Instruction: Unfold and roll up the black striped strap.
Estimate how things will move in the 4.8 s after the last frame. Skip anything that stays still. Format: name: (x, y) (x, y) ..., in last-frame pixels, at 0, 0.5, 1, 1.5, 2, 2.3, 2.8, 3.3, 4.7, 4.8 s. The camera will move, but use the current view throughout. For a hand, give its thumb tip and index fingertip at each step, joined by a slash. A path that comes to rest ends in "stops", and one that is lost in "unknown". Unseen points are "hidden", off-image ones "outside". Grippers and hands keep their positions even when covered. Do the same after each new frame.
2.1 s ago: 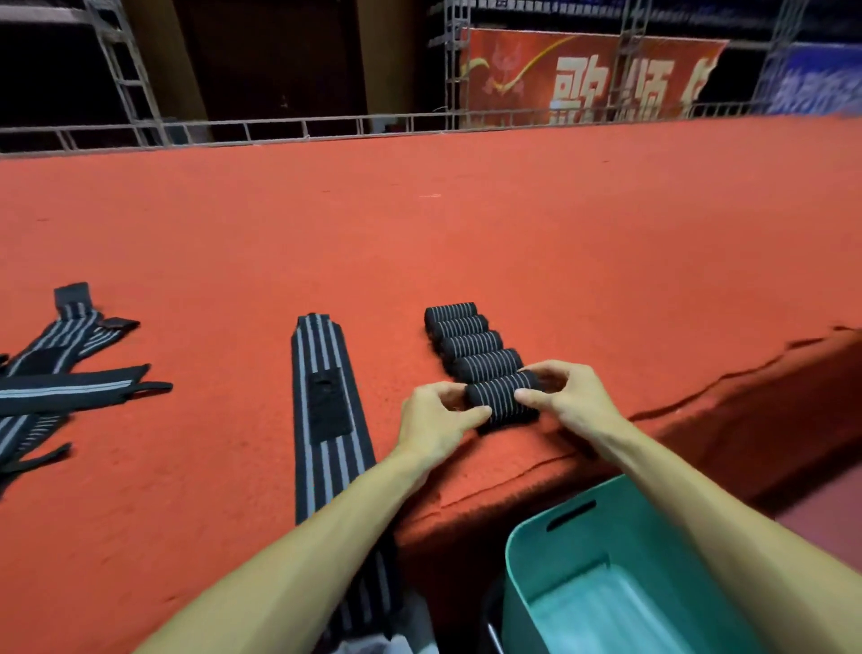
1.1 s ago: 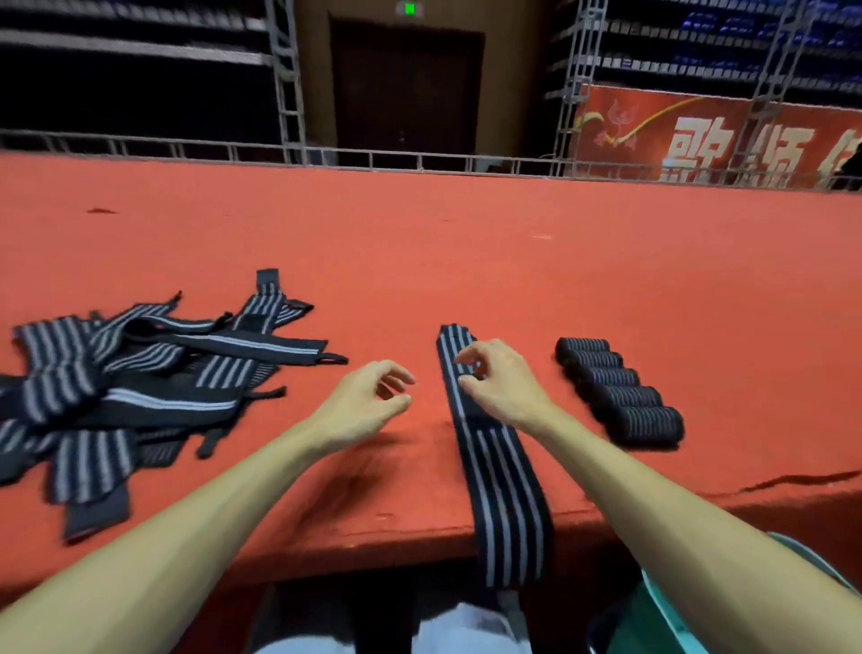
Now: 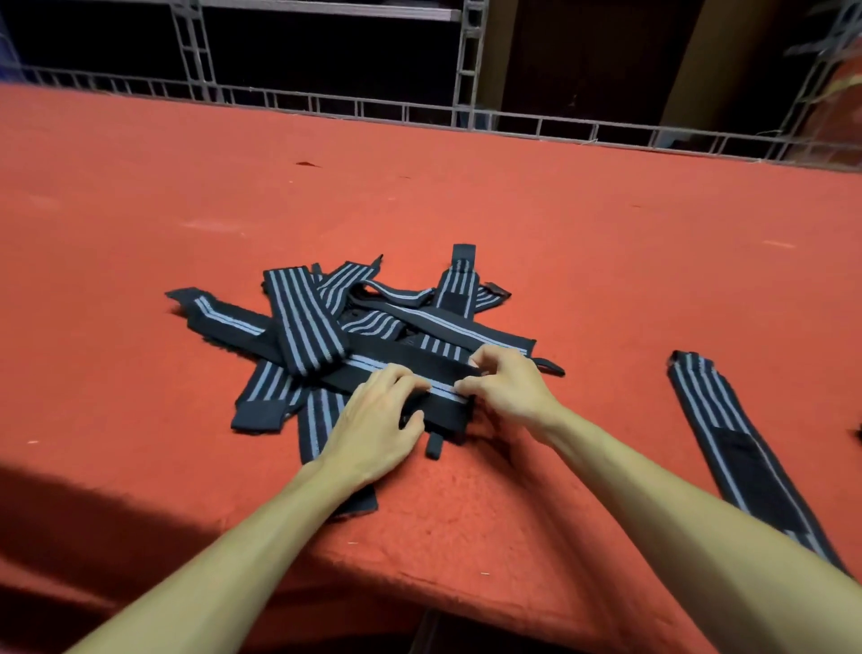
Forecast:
black strap with double grey stripe: (357, 363) (589, 428) (731, 508) (536, 474) (582, 497) (686, 547) (737, 590) (636, 549) (814, 526) (770, 504)
left hand: (423, 410)/(431, 386) (516, 441)/(531, 404) (656, 515)/(640, 490) (456, 417)/(459, 400) (439, 385)/(453, 382) (591, 449)/(592, 432) (573, 445)/(583, 452) (450, 422)/(451, 425) (738, 458)/(730, 438) (705, 449)/(687, 425)
right hand: (455, 386)/(473, 380) (694, 399)/(712, 395) (755, 449)/(748, 434) (515, 435)/(526, 423) (564, 470)/(589, 459) (686, 449)/(682, 450) (640, 476)/(659, 491) (517, 461)/(533, 458) (745, 322)/(741, 317) (722, 336)/(718, 328)

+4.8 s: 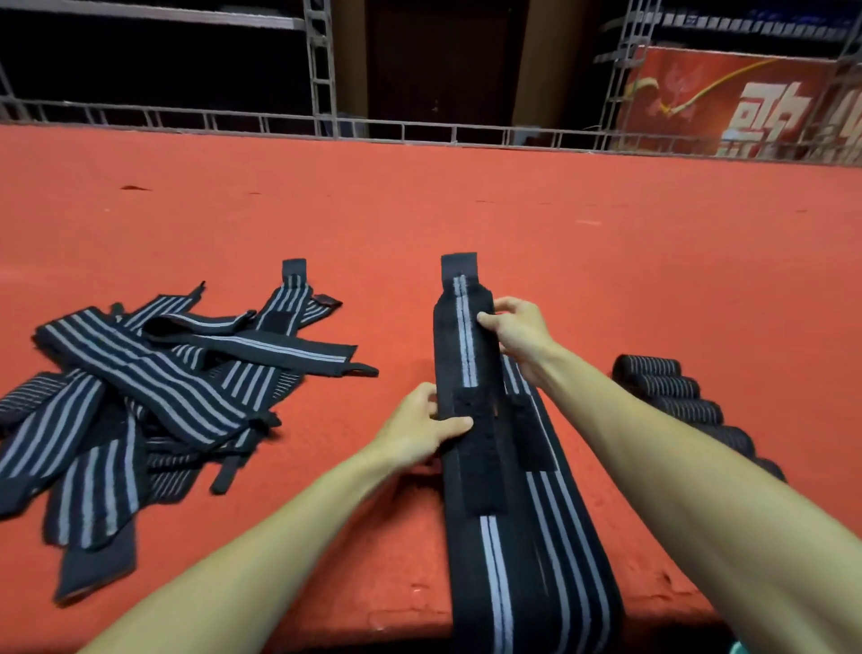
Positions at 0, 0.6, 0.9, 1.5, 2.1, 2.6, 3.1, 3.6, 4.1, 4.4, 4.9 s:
black strap with double grey stripe: (481, 458) (469, 461) (480, 534) stops
black strap with double grey stripe: (249, 345) (249, 345) (249, 345) (252, 348) (396, 421) (418, 451) (371, 434) (365, 437) (401, 441) (421, 435) (389, 421)
left hand: (470, 419)/(459, 400) (444, 412)/(445, 393) (313, 380)/(324, 378) (273, 379)/(282, 372) (380, 437)/(396, 410) (351, 426)/(366, 426) (286, 409)/(295, 382) (304, 394)/(320, 396) (382, 363)/(378, 345) (411, 344)/(401, 338) (404, 333)/(393, 333)
right hand: (481, 317)/(477, 310) (467, 362)/(463, 345) (391, 355)/(395, 348) (319, 349)/(326, 350) (479, 407)/(472, 400) (434, 396)/(431, 404) (345, 370)/(366, 392) (356, 381)/(366, 359) (420, 365)/(392, 349) (445, 340)/(417, 344) (502, 289)/(492, 296)

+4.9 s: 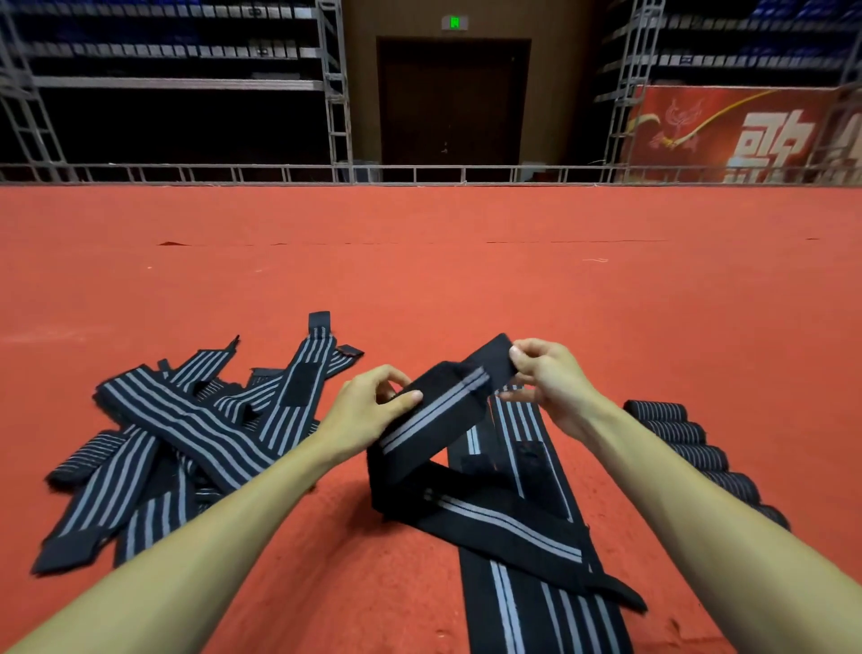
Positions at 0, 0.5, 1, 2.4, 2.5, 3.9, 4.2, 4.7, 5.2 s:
black strap with double grey stripe: (498, 587) (498, 587) (498, 587) (498, 587) (498, 587) (490, 478) (485, 461) (419, 524) (414, 497)
black strap with double grey stripe: (411, 479) (430, 480) (440, 430) (410, 518) (415, 510) (393, 548) (393, 548) (393, 548) hidden
left hand: (421, 393)/(412, 392) (447, 375)/(452, 372) (437, 328)/(443, 329) (395, 484)/(388, 462) (398, 478)/(387, 443) (480, 442)/(475, 428) (474, 437)/(487, 411) (395, 458)/(394, 454) (393, 396)/(394, 392)
right hand: (508, 350)/(499, 359) (487, 378)/(495, 357) (489, 276)/(490, 271) (428, 370)/(432, 359) (429, 374)/(433, 366) (496, 338)/(503, 330) (482, 326)/(490, 320) (443, 401)/(445, 393) (426, 400)/(426, 396)

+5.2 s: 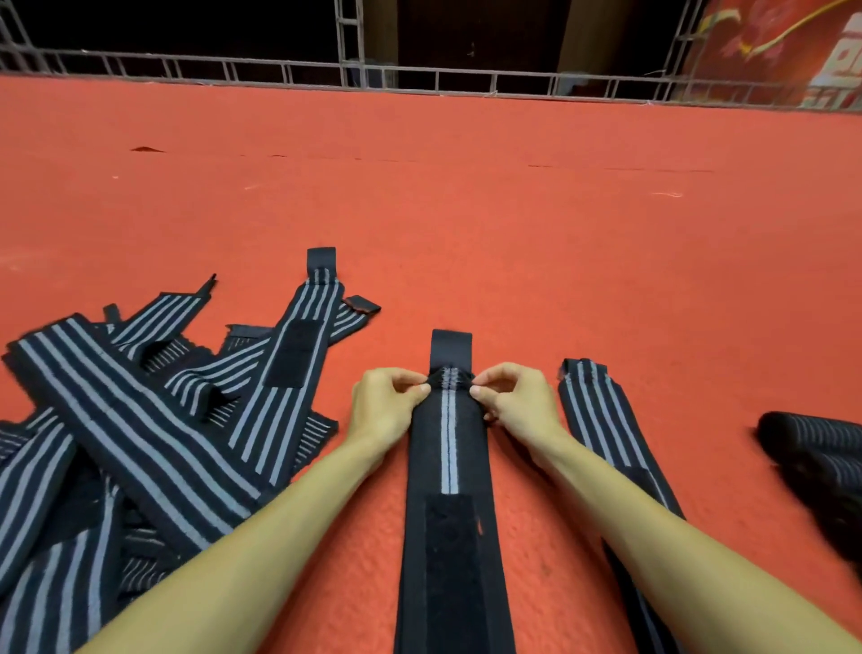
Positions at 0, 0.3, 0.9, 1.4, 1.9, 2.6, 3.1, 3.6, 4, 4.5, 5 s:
black strap with double grey stripe: (453, 526) (448, 511) (453, 532) outside outside (502, 601) (503, 604) (501, 572) (504, 568) (498, 559) (498, 560)
left hand: (426, 383)/(427, 376) (429, 371)/(430, 366) (443, 361)/(437, 359) (530, 378)/(563, 431) (500, 367)/(526, 378) (467, 438)/(479, 405) (485, 450)/(489, 452) (482, 476)/(488, 416) (494, 468)/(500, 445) (478, 454)/(477, 416) (481, 475)/(474, 402)
right hand: (472, 389)/(474, 387) (476, 379)/(473, 378) (485, 367)/(486, 360) (643, 377)/(681, 375) (570, 378)/(545, 377) (513, 442)/(502, 410) (512, 458)/(497, 434) (512, 433)/(493, 441) (515, 459)/(505, 439) (503, 481)/(506, 438) (511, 461)/(499, 431)

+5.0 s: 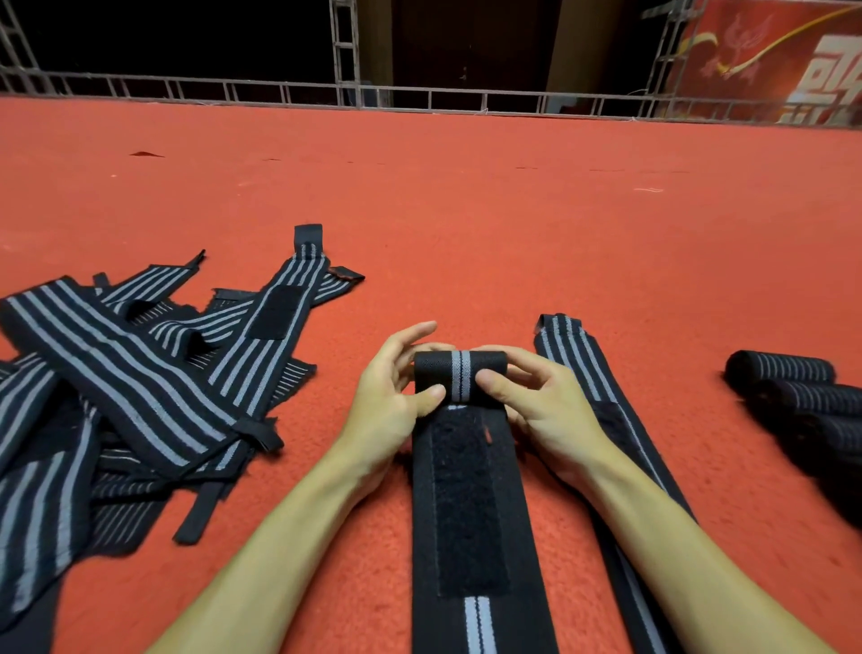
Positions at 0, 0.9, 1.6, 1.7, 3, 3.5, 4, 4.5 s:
black strap with double grey stripe: (469, 479) (453, 462) (464, 449) (462, 450) (460, 446) (468, 440) (462, 422) (462, 399)
left hand: (451, 393)/(444, 326) (441, 372)/(424, 324) (456, 352)/(447, 344) (446, 343)/(448, 354) unknown
right hand: (479, 375)/(470, 356) (465, 374)/(463, 342) (474, 405)/(487, 358) (473, 406)/(487, 359) (458, 403)/(479, 351) (492, 346)/(471, 336) (470, 377)/(486, 330) (471, 395)/(488, 364)

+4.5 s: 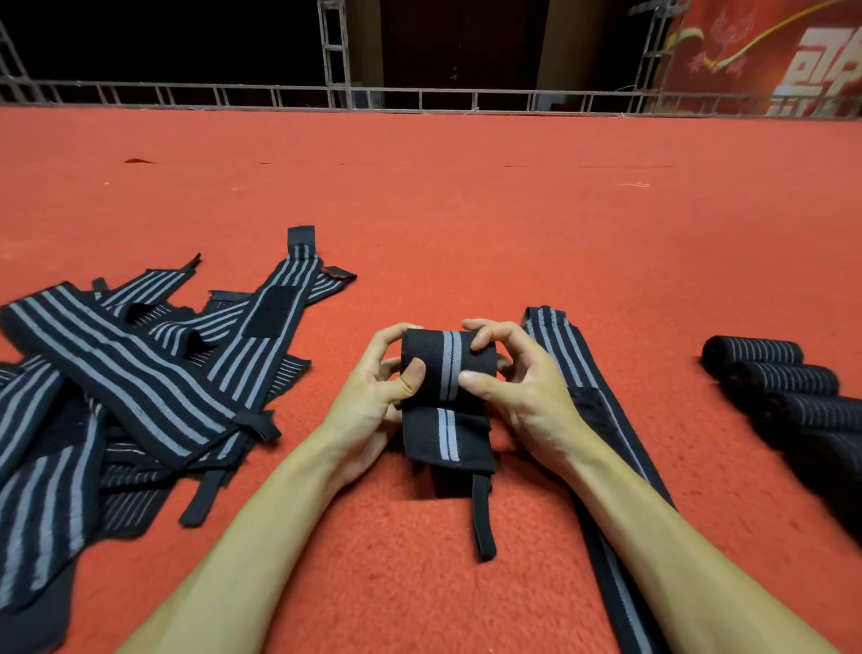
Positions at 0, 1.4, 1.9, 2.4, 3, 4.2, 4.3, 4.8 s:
black strap with double grey stripe: (448, 387) (463, 400) (832, 489) (765, 415) (679, 349) (671, 346) stops
black strap with double grey stripe: hidden (463, 400) (832, 489) (765, 415) (679, 349) (671, 346) stops
black strap with four grey stripes: (121, 373) (121, 373) (121, 373) hidden hidden (62, 372) stops
left hand: (429, 368)/(431, 334) (444, 410)/(443, 379) outside/(836, 459) (785, 438)/(752, 400) (683, 349)/(661, 341) (186, 442)/(199, 429) (181, 434)/(195, 426) (185, 453)/(200, 429)
right hand: (457, 382)/(472, 353) (489, 415)/(486, 354) outside/(860, 451) outside (780, 377)/(755, 348) (259, 422)/(269, 424) (229, 418)/(259, 428) (254, 404)/(268, 407)

